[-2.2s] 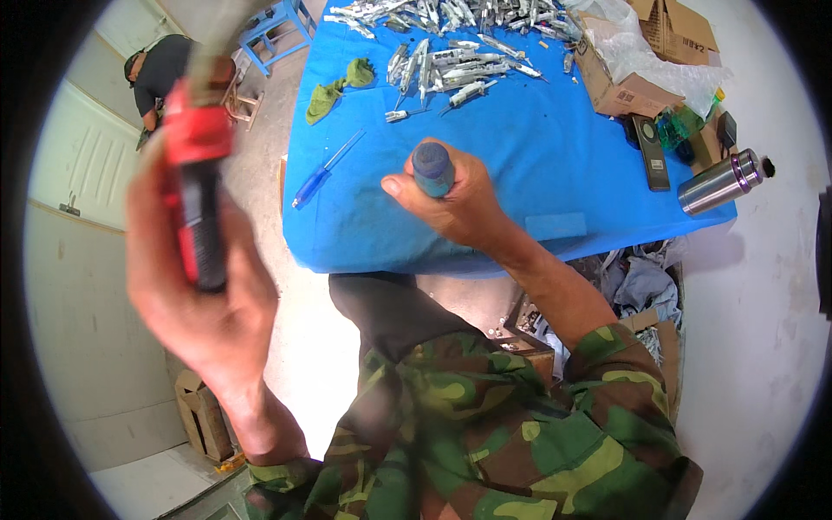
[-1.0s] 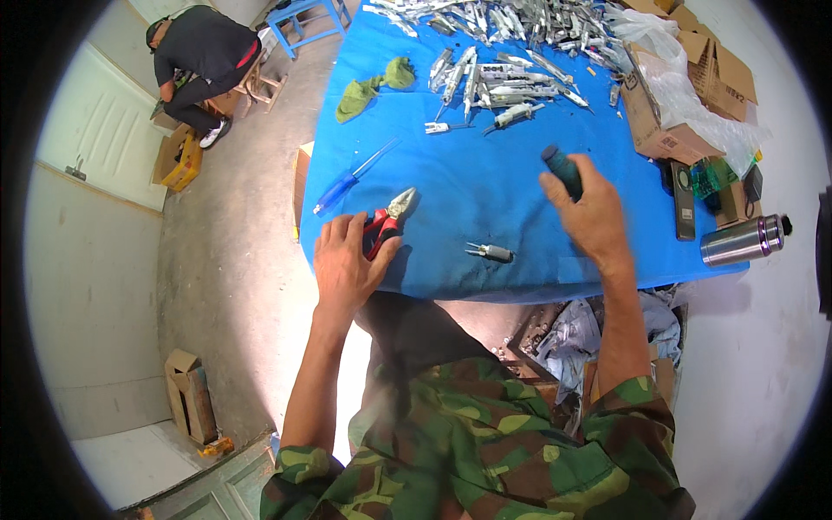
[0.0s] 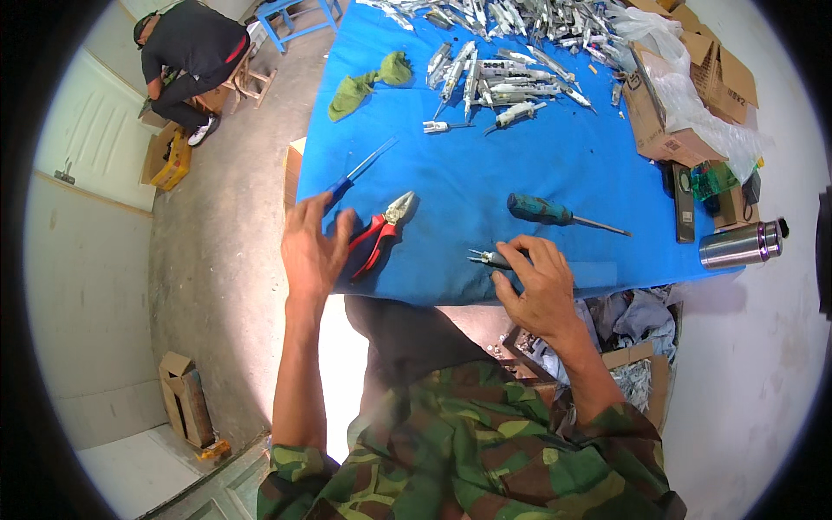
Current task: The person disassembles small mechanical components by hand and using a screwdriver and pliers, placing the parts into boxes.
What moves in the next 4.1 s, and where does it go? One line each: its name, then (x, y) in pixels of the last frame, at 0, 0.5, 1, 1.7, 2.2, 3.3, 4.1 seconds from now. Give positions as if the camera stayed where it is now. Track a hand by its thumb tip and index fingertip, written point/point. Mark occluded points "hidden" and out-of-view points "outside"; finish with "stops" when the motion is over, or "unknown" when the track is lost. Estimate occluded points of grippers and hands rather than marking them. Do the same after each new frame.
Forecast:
red-handled pliers: (383, 226) (377, 237) (406, 340) (400, 359) (402, 356) (401, 357) (380, 356)
small metal motor: (499, 261) (501, 267) (468, 300) (438, 331) (430, 336) (429, 339) (440, 341)
small white forked plastic piece: (477, 256) (482, 252) (448, 282) (417, 315) (408, 322) (416, 322) (394, 313)
left hand: (350, 217)/(327, 200) (380, 261)/(355, 238) (419, 376)/(421, 349) (408, 384)/(399, 355) (408, 385)/(395, 353) (399, 384)/(392, 357) (381, 381)/(376, 355)
right hand: (500, 276)/(503, 249) (495, 279)/(499, 261) (460, 308)/(460, 274) (435, 339)/(433, 307) (428, 342)/(427, 313) (419, 343)/(428, 324) (451, 322)/(434, 354)

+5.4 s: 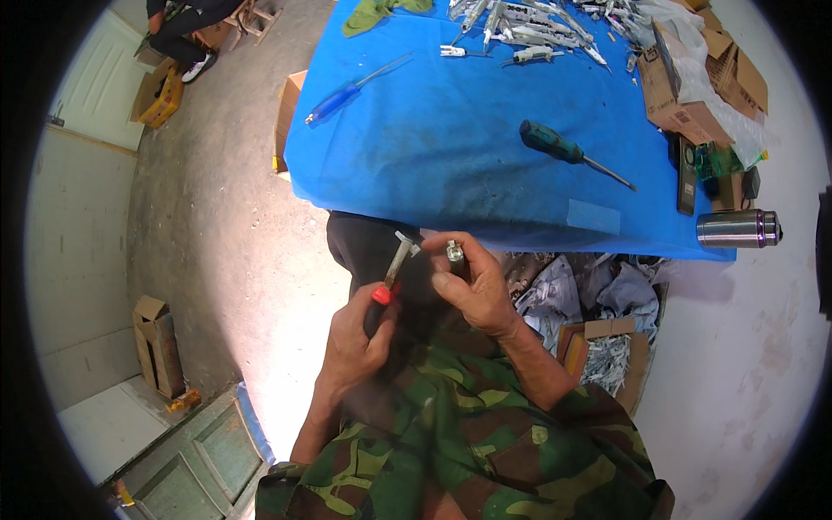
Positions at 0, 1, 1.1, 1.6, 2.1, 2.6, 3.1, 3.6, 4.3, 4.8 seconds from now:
red-handled pliers: (383, 292) (382, 278) (380, 276) (390, 253) (375, 243) (380, 242) (380, 242) (405, 259) (454, 280) (443, 288)
small metal motor: (456, 256) (629, 315) (633, 350) (616, 323) (583, 275) (563, 262) (553, 258) (541, 258) (502, 267) (497, 269)
small white forked plastic piece: (407, 242) (620, 300) hidden hidden hidden hidden hidden hidden hidden hidden
left hand: (391, 312)/(392, 290) (392, 301)/(389, 280) (394, 296)/(391, 278) (408, 273)/(403, 255) (389, 260)/(390, 249) (393, 258)/(396, 249) (392, 258)/(397, 251) (415, 282)/(410, 263) (442, 304)/(442, 267) (436, 305)/(435, 270)
right hand: (434, 280)/(426, 248) (619, 308)/(618, 310) (625, 343)/(626, 346) (617, 350)/(615, 347) (596, 269)/(583, 260) (584, 245)/(562, 251) (577, 239)/(553, 251) (561, 239)/(543, 255) (521, 242)/(507, 262) (517, 248)/(507, 263)

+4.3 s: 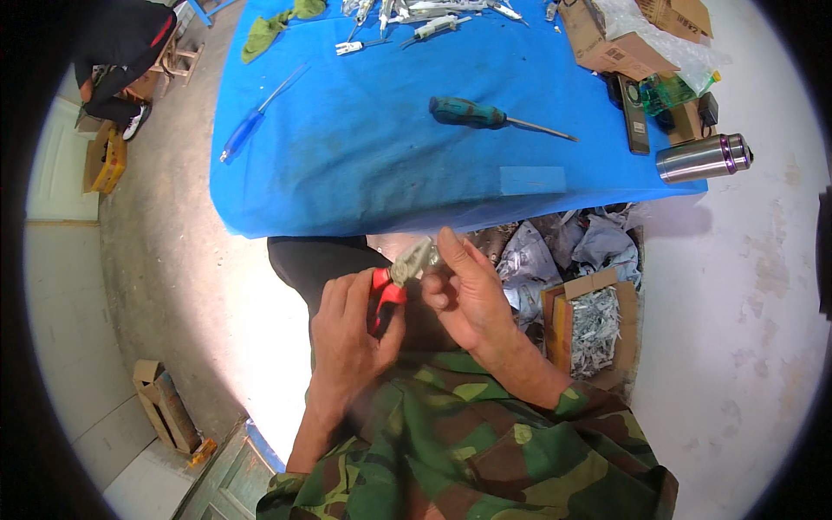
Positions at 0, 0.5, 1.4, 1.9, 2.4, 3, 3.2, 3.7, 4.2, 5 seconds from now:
red-handled pliers: (391, 282) (380, 293) (362, 298) (358, 303) (385, 297) (385, 293) (355, 279) (301, 170) (310, 157) (305, 160)
small metal motor: (438, 257) (434, 261) (429, 269) (436, 253) (431, 249) (431, 243) (442, 242) (425, 205) (355, 168) (296, 244)
left hand: (387, 308)/(374, 272) (378, 311)/(365, 278) (367, 321)/(360, 288) (367, 321)/(351, 288) (381, 317)/(367, 285) (377, 312)/(365, 281) (358, 296)/(340, 268) (309, 192)/(280, 172) (316, 202)/(295, 174) (297, 258)/(295, 244)
right hand: (451, 227)/(442, 250) (450, 234)/(444, 251) (433, 252)/(435, 251) (456, 224)/(439, 248) (454, 224)/(428, 254) (454, 221)/(424, 249) (462, 218)/(440, 241) (405, 205)/(416, 196) (326, 179)/(339, 171) (294, 247)/(294, 220)

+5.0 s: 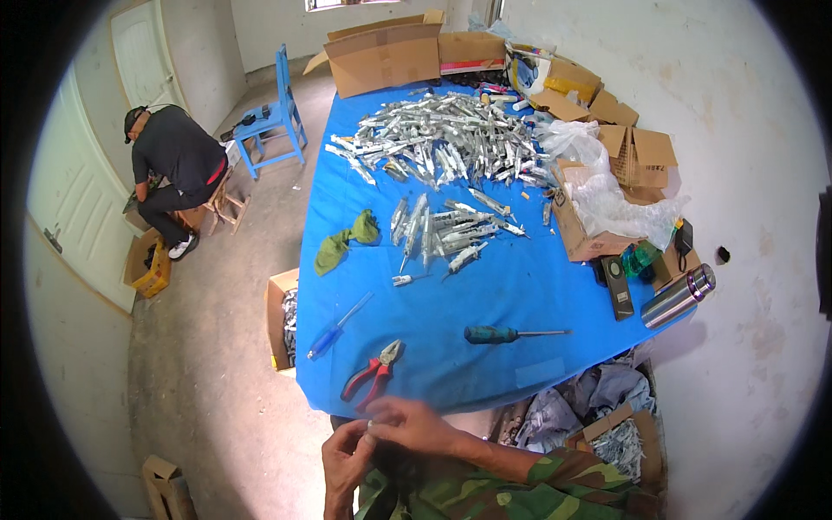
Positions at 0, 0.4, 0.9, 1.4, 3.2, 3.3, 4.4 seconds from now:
small metal motor: (370, 425) (307, 429) (325, 457) (338, 475) hidden hidden hidden
left hand: (372, 434)/(367, 424) (304, 434)/(309, 432) (346, 510)/(348, 513) (336, 472)/(340, 479) (319, 345)/(301, 334) (319, 345)/(301, 334) (313, 342)/(296, 335)
right hand: (373, 429)/(369, 410) (430, 388)/(429, 385) (479, 366)/(477, 363) (483, 364)/(483, 366) (607, 357)/(607, 356) (608, 356)/(602, 358) (594, 353)/(582, 343)

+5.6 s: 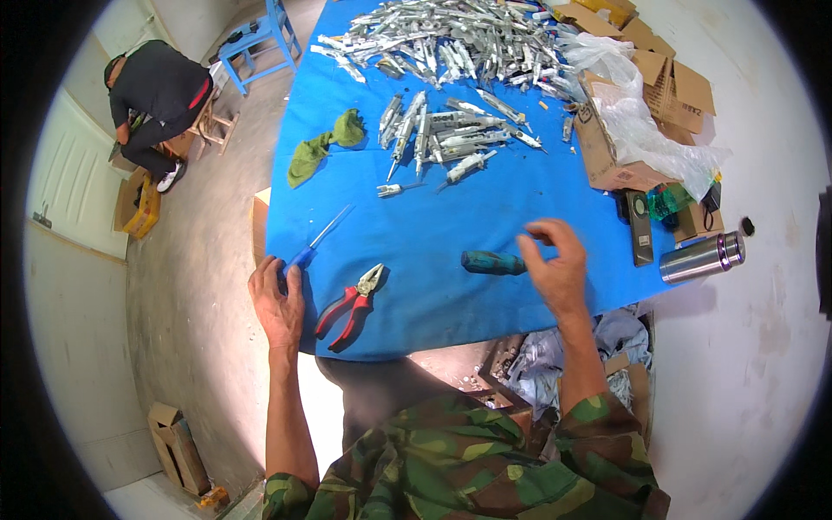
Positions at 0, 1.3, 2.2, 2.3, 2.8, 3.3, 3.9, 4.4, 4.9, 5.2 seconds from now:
green-handled screwdriver: (520, 265) (520, 265) (520, 265) (520, 265) (521, 265) (565, 241) (579, 233) stops
short white plastic piece with metal pin: (390, 190) (640, 319) hidden hidden hidden hidden hidden hidden hidden hidden
long white mechanism with metal shaft: (467, 166) (467, 166) (467, 166) (467, 166) (467, 166) (467, 166) (467, 166) (467, 166) (469, 170) (475, 182)
left hand: (294, 270)/(278, 263) (289, 260)/(270, 250) (281, 261)/(266, 250) (283, 263)/(268, 252) (291, 266)/(274, 257) (293, 267)/(276, 258) stops
right hand: (527, 240)/(531, 236) (625, 326)/(630, 320) (572, 383)/(580, 382) (576, 368)/(582, 363) (530, 292)/(534, 272) (551, 242)/(554, 223) (563, 220)/(575, 203) (507, 199)/(505, 186) (478, 177)/(467, 163) (478, 189)/(477, 174)

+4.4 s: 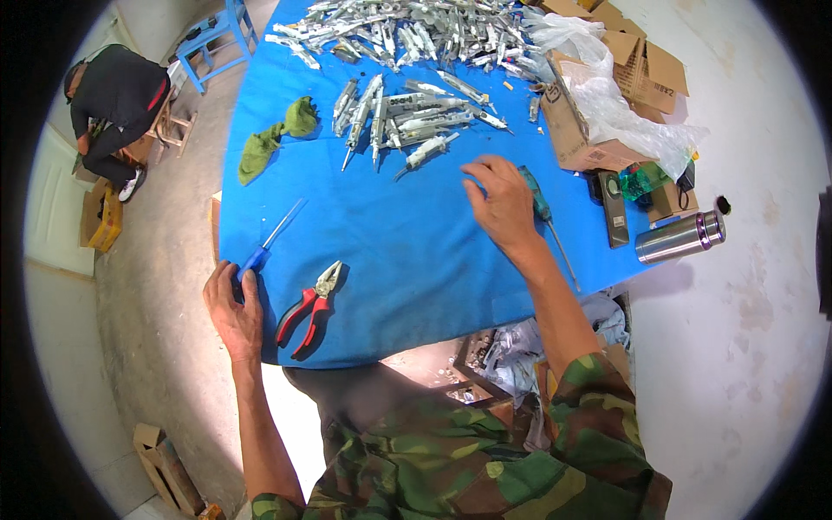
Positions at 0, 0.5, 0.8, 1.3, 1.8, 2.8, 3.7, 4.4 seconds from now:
long white mechanism with metal shaft: (426, 151) (430, 155) (436, 167) (439, 301) (423, 352) (406, 376) (397, 371) (393, 374)
left hand: (247, 275)/(231, 265) (250, 275)/(234, 266) (251, 273)/(236, 265) (253, 269)/(239, 260) (279, 303)/(267, 291) (381, 378)/(381, 365) (396, 399)/(393, 391) (383, 398)/(386, 394)
right hand: (472, 184)/(469, 169) (440, 162)/(427, 148) (441, 174)/(439, 159) (437, 293)/(415, 277) (412, 362)/(407, 325) (403, 380)/(388, 349) (412, 361)/(385, 334) (404, 376)/(381, 343)

